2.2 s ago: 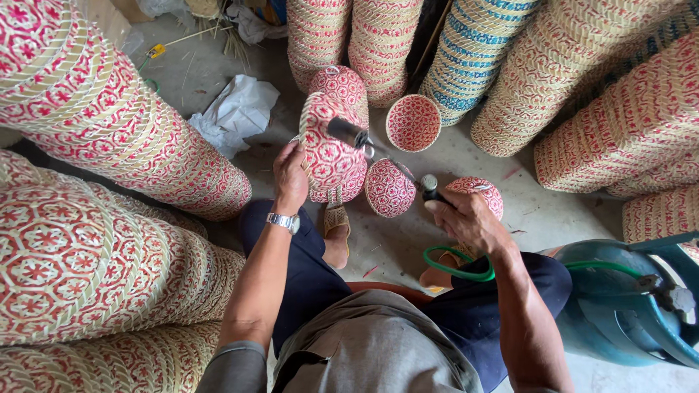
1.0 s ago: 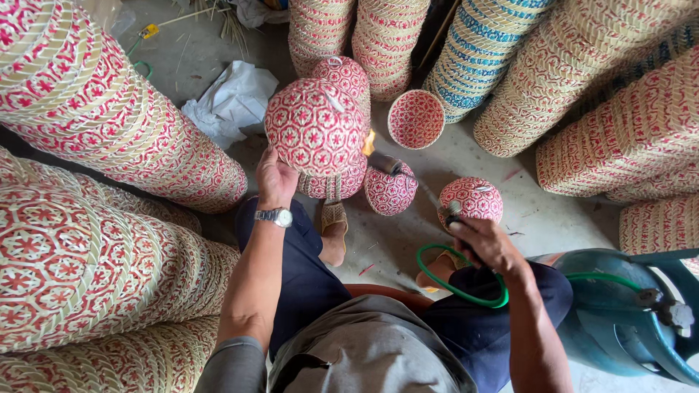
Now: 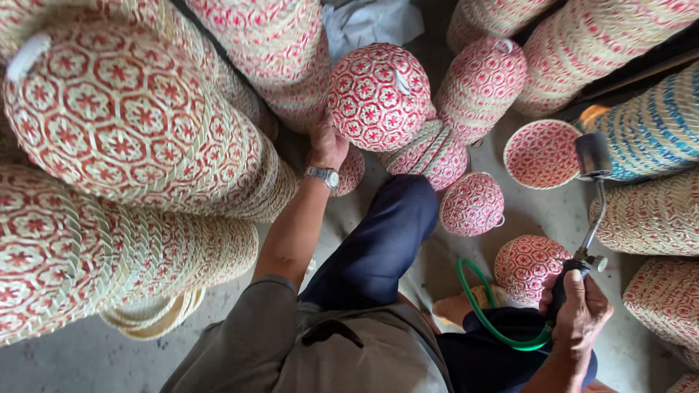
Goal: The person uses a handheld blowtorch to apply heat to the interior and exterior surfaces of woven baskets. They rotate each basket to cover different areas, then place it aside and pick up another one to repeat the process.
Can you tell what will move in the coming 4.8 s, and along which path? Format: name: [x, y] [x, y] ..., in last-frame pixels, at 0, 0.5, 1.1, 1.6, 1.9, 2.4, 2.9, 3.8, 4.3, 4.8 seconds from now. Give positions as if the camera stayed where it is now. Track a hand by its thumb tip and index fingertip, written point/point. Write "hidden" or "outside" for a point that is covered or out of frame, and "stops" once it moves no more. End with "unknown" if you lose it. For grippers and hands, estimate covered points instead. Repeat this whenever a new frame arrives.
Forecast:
handheld gas blowtorch: [595, 224] [584, 214] [579, 200] [585, 205] [584, 205] [600, 224] [597, 221] [598, 226] [564, 229] [565, 244]
red patterned woven dome basket: [379, 96] [330, 155] [334, 159] [334, 156] [331, 159] [314, 155] stops
red patterned woven dome basket: [472, 204] [472, 204] [472, 204] [472, 204] [472, 204] [472, 204] [465, 202] [494, 185] [470, 127] [463, 110]
left hand: [328, 109]/[332, 96] [301, 165]/[297, 157] [345, 182]/[333, 159] [332, 151]/[331, 147] [331, 162]/[327, 153] [419, 141]/[421, 127] [449, 207]/[449, 190] [483, 166]/[477, 173] [449, 90]/[441, 106] [415, 74]/[433, 77]
right hand: [575, 271]/[556, 280] [565, 264]/[552, 272] [557, 249]/[546, 251] [560, 254]/[551, 257] [560, 253]/[553, 252] [573, 265]/[563, 272] [566, 265]/[560, 271] [574, 276]/[562, 285] [555, 286]/[542, 304] [552, 305]/[539, 322]

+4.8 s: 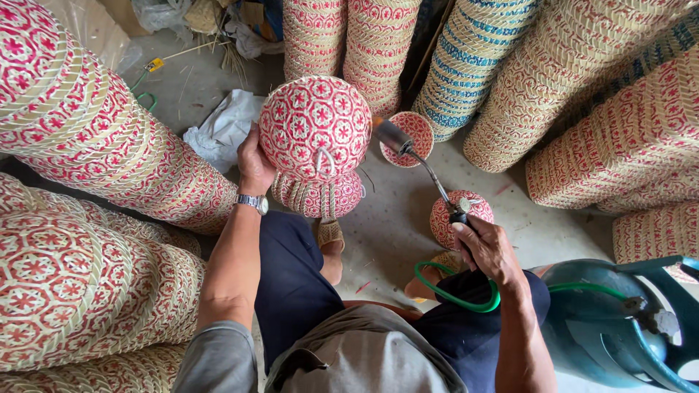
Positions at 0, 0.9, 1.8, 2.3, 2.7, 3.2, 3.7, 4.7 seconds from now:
handheld gas blowtorch: [434, 178] [420, 195] [418, 175] [415, 176] [409, 184] [411, 184] [407, 172] [390, 193]
red patterned woven dome basket: [316, 128] [314, 118] [335, 150] [326, 137] [332, 137] [321, 130] [317, 127] [312, 126]
left hand: [251, 125]/[269, 119] [260, 134]/[279, 121] [310, 144]/[315, 149] [319, 159]/[322, 149] [313, 157]/[318, 149] [295, 148]/[301, 139] [284, 153]/[289, 142] [275, 149]/[281, 138]
right hand: [456, 230]/[459, 249] [439, 241]/[442, 259] [443, 221]/[450, 230] [435, 223]/[445, 222] [430, 228]/[435, 233] [427, 229]/[433, 235] [430, 216]/[436, 230] [421, 237]/[428, 255]

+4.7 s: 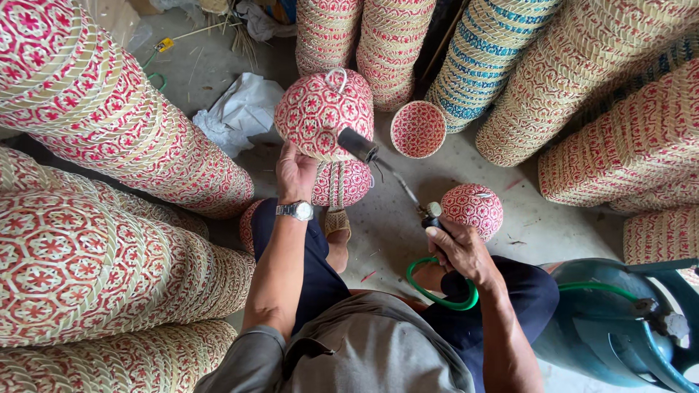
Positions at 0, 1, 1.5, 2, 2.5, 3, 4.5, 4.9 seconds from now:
handheld gas blowtorch: [402, 186] [420, 189] [434, 167] [438, 148] [423, 159] [444, 143] [391, 200] [406, 168]
red patterned woven dome basket: [323, 116] [345, 126] [312, 104] [329, 119] [328, 123] [374, 152] [373, 161] [361, 159]
left hand: [286, 138]/[293, 126] [314, 135]/[320, 125] [324, 158]/[331, 146] [329, 183]/[338, 172] [338, 188]/[344, 177] [382, 221]/[387, 205] [336, 187]/[339, 178] [332, 189]/[329, 178]
right hand: [431, 232]/[437, 250] [457, 223]/[462, 237] [463, 213]/[466, 222] [457, 189]/[459, 201] [439, 201]/[443, 215] [419, 189]/[435, 197] [415, 235]/[418, 230] [419, 215]/[429, 213]

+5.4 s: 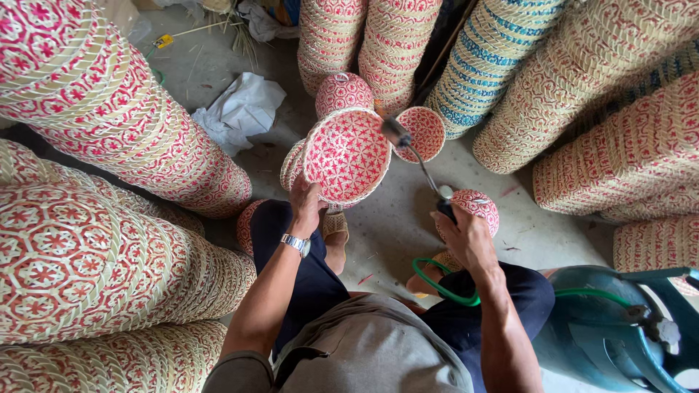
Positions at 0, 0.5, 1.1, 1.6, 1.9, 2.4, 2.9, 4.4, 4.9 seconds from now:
handheld gas blowtorch: [426, 172] [429, 184] [407, 183] [410, 208] [427, 202] [410, 182] [419, 184] [448, 190] [439, 181]
red patterned woven dome basket: [347, 156] [343, 146] [356, 139] [327, 125] [327, 130] [374, 161] [373, 160] [337, 143] [331, 136]
left hand: [318, 185]/[314, 168] [326, 187]/[323, 177] [337, 182]/[326, 167] [318, 173]/[309, 165] [312, 172]/[308, 171] [335, 179]/[336, 173] [333, 179]/[339, 176] [295, 158]/[301, 153] [290, 152]/[295, 148]
right hand: [434, 217]/[441, 219] [442, 230]/[447, 235] [419, 226]/[426, 225] [433, 249]/[437, 246] [443, 246]/[446, 249] [429, 228]/[434, 220] [441, 230]/[446, 223] [468, 235]/[471, 253] [464, 222]/[470, 240]

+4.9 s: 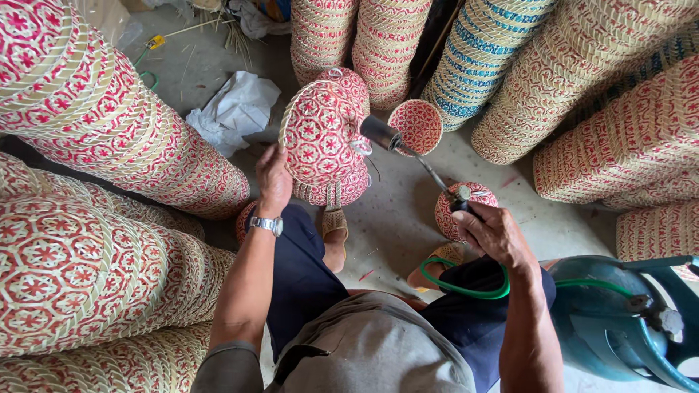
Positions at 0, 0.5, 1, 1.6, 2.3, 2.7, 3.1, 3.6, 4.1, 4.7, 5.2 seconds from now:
handheld gas blowtorch: [431, 172] [417, 193] [442, 163] [439, 172] [433, 170] [425, 185] [454, 160] [456, 147] [460, 138] [455, 140] [479, 138]
red patterned woven dome basket: [322, 131] [314, 119] [330, 128] [327, 135] [321, 133] [291, 117] [251, 154] [257, 197] stops
left hand: [281, 148]/[286, 144] [268, 145]/[279, 132] [288, 143]/[296, 138] [291, 139]/[302, 138] [289, 142]/[296, 134] [255, 136]/[258, 125] [217, 181]/[217, 171] [233, 216]/[234, 209] [260, 213]/[238, 219] [268, 210]/[254, 194] [306, 281]/[302, 264]
right hand: [457, 213]/[464, 230] [446, 231]/[451, 248] [462, 205]/[466, 221] [464, 212]/[470, 232] [457, 214]/[461, 231] [453, 225]/[457, 240] [468, 202]/[467, 220] [467, 193]/[467, 211] [473, 193]/[473, 205] [466, 192]/[464, 204] [476, 188]/[473, 195]

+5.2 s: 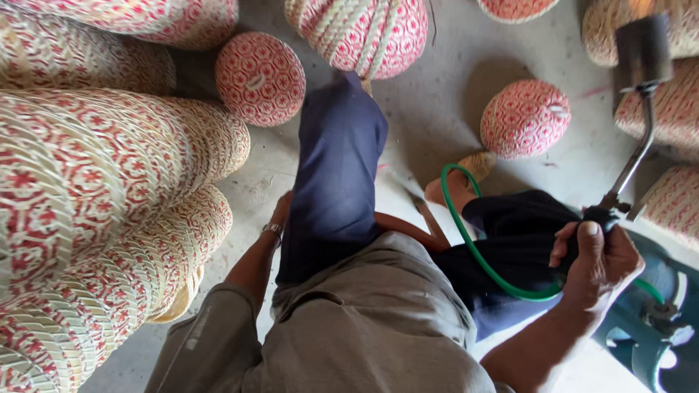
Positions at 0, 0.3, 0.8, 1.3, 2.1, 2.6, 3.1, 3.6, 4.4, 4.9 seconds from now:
handheld gas blowtorch: [642, 147] [642, 192] [586, 249] [604, 241] [649, 221] outside [619, 118] [608, 100] [585, 117] [520, 110]
short stack of nested red woven baskets: [358, 27] [358, 27] [358, 27] [358, 27] [358, 27] [358, 27] [366, 44] [357, 36] [413, 108] [417, 137]
left hand: [301, 202]/[299, 180] [298, 259]/[297, 245] [313, 248]/[309, 241] [310, 254]/[308, 252] [294, 199]/[289, 193] [308, 77]/[296, 50] [357, 18]/outside [334, 3]/outside [439, 113]/[429, 113] [439, 149]/[444, 149]
right hand: [591, 220]/[576, 220] [595, 234]/[586, 232] [583, 217]/[575, 222] [568, 193]/[558, 204] [610, 231]/[586, 246] [619, 222]/[600, 230] [575, 184]/[561, 194] [563, 181]/[554, 188] [539, 185]/[534, 192] [446, 170]/[487, 165]

